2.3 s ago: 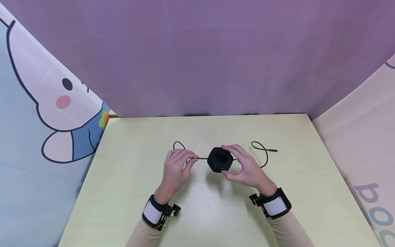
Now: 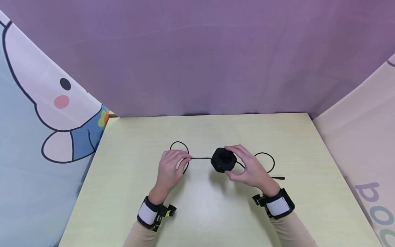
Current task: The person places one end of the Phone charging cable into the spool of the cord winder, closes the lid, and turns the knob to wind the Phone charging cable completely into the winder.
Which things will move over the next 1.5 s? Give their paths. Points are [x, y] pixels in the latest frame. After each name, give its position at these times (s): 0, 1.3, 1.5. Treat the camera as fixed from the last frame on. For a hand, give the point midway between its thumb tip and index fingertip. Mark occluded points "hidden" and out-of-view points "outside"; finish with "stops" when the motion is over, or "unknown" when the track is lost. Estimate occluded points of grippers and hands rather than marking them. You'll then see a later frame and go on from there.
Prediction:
black hexagonal cord winder: [223, 160] [215, 158] [215, 158]
black phone charging cable: [205, 158] [228, 157] [228, 156]
left hand: [189, 158] [217, 158] [217, 158]

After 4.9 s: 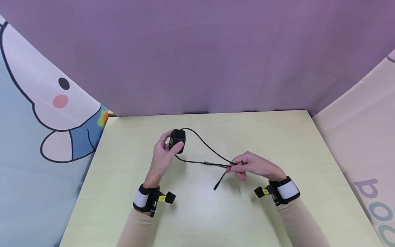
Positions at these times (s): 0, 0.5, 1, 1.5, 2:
black hexagonal cord winder: [178, 141] [163, 142] [154, 144] stops
left hand: [177, 137] [162, 138] [152, 140] stops
right hand: [232, 173] [251, 169] [265, 163] [276, 153] [279, 151]

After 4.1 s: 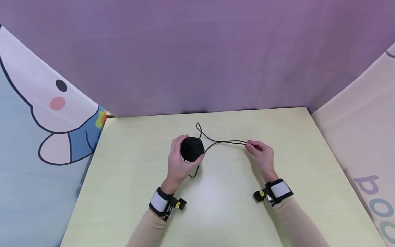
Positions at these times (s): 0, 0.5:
black hexagonal cord winder: [192, 149] [210, 156]
left hand: [194, 146] [211, 155]
right hand: [246, 144] [234, 145]

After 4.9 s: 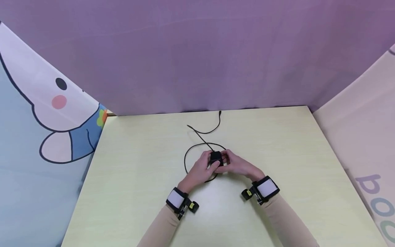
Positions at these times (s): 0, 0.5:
black phone charging cable: [206, 143] [198, 149]

